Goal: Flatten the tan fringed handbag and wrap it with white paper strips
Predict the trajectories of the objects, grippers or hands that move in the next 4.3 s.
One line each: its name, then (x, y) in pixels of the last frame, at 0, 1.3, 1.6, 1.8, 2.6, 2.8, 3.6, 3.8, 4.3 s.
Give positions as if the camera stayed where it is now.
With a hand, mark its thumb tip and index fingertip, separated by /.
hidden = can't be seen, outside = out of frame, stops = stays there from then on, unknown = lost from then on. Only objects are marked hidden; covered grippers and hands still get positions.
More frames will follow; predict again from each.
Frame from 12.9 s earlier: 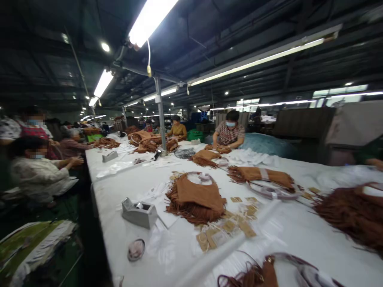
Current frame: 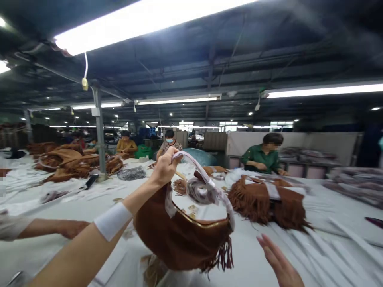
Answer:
tan fringed handbag: (183, 235) outside outside outside hidden hidden outside outside outside
left hand: (182, 154)/(179, 159) outside/(247, 262) outside/(278, 282) outside/(259, 284) unknown

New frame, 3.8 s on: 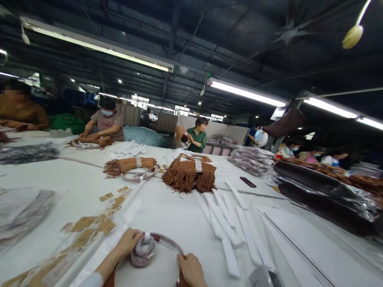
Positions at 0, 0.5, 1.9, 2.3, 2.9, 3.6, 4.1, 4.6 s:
tan fringed handbag: (147, 283) outside outside outside outside outside outside outside
left hand: (145, 231)/(141, 240) (135, 232)/(135, 232) outside outside outside outside outside outside
right hand: (181, 253)/(182, 262) (199, 252)/(196, 266) unknown

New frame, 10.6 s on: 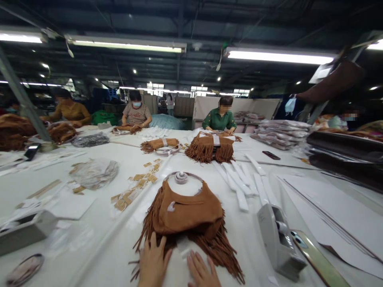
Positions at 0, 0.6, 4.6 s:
left hand: (167, 248)/(165, 236) (157, 236)/(168, 230) unknown

